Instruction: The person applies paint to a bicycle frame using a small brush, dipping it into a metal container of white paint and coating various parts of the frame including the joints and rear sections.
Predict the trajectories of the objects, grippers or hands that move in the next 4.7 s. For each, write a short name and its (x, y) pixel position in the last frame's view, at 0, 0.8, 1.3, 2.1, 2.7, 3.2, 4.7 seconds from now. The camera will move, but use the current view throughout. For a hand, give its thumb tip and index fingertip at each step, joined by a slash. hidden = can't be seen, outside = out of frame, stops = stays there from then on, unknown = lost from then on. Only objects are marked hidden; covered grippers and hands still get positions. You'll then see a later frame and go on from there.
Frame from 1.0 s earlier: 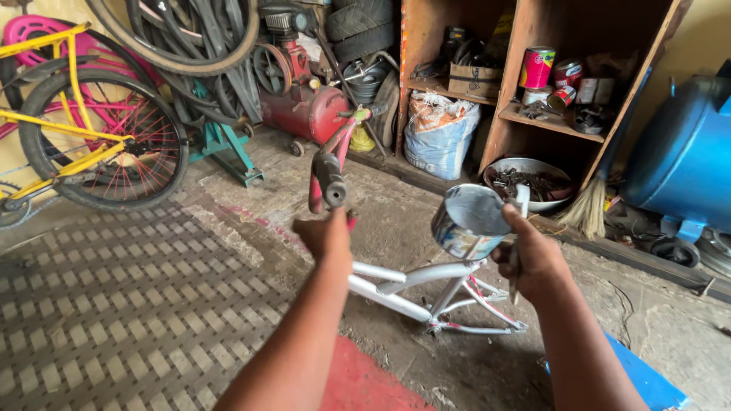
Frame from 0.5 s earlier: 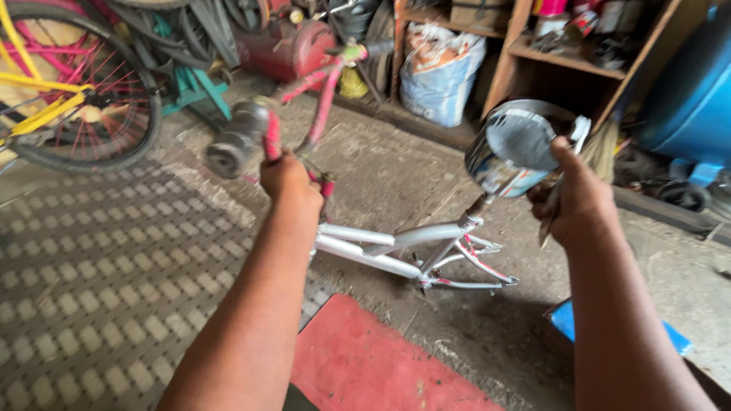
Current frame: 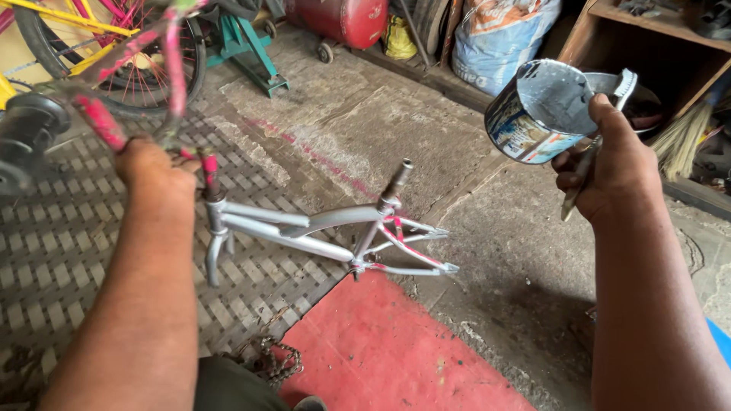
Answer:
silver and pink bicycle frame: (311, 226) (310, 231) (348, 222) stops
metal paint can: (540, 112) (459, 125) (394, 187) (338, 208) (327, 213) (320, 216) (294, 216)
small paint brush: (596, 146) (510, 170) (463, 196) (444, 168) (386, 228) (394, 208) (421, 245)
left hand: (146, 136)/(151, 136) (195, 152)/(173, 187) (303, 162)/(314, 189) (313, 215)/(293, 192) (319, 233)/(289, 189) (301, 221)/(286, 201) (255, 196)/(260, 212)
right hand: (600, 100)/(585, 117) (508, 109)/(501, 127) (442, 163)/(433, 178) (457, 196)/(450, 166) (397, 236)/(390, 218) (408, 223)/(404, 203) (420, 254)/(419, 248)

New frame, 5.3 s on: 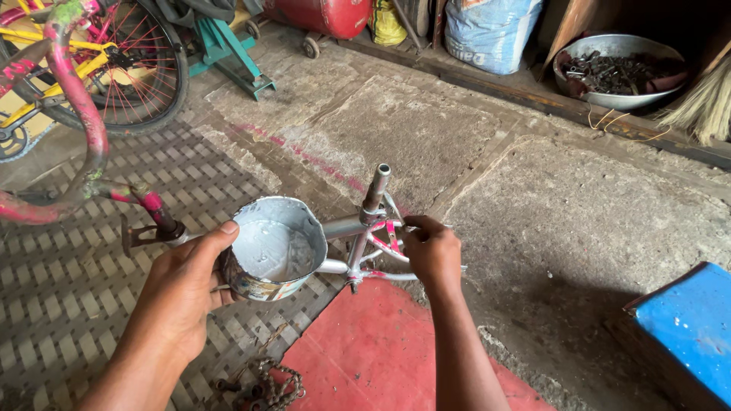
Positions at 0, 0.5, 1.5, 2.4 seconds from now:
metal paint can: (274, 248) (275, 250) (283, 249) (316, 238)
small paint brush: (403, 224) (411, 236) (398, 254) (393, 242)
left hand: (227, 229)/(239, 241) (228, 230)/(238, 241) (236, 231)/(247, 240) (274, 218)/(283, 229)
right hand: (408, 232)/(408, 218) (413, 241)/(408, 227) (393, 259)/(392, 251) (405, 242)/(405, 233)

